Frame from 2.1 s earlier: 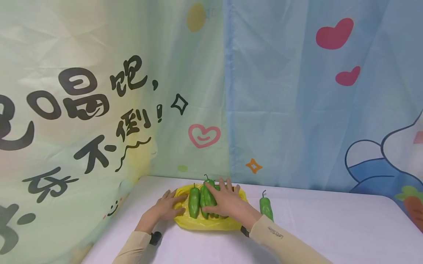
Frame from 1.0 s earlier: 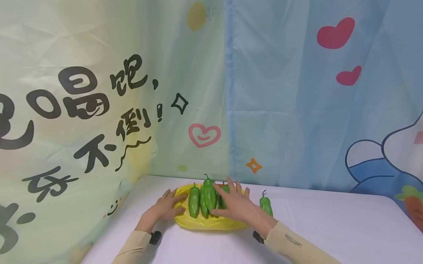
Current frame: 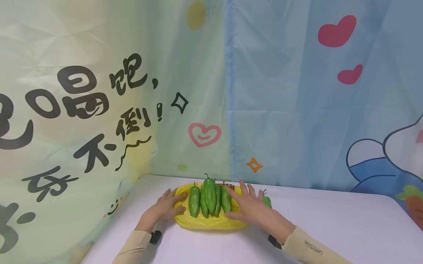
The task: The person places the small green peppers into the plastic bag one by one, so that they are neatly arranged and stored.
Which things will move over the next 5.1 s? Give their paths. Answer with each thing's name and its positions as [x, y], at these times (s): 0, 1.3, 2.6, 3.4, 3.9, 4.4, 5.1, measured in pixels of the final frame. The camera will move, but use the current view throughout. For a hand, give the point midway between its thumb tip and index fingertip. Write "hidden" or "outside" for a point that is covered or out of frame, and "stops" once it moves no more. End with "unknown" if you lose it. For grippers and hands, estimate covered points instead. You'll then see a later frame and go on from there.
right hand: [230, 198] [249, 203] [260, 211] [262, 211] [263, 211] [263, 207] [261, 202]

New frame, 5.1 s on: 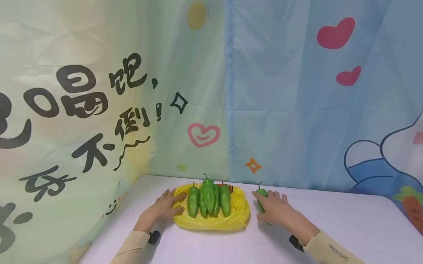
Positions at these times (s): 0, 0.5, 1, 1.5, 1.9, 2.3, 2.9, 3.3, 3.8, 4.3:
small green pepper: [262, 201] [260, 198] [256, 196] [252, 195] [249, 194] [245, 193] [241, 192] [238, 193] [233, 193] [230, 192]
right hand: [259, 203] [257, 200] [254, 198] [250, 197] [247, 195] [243, 195] [239, 194] [236, 196] [231, 194] [228, 193]

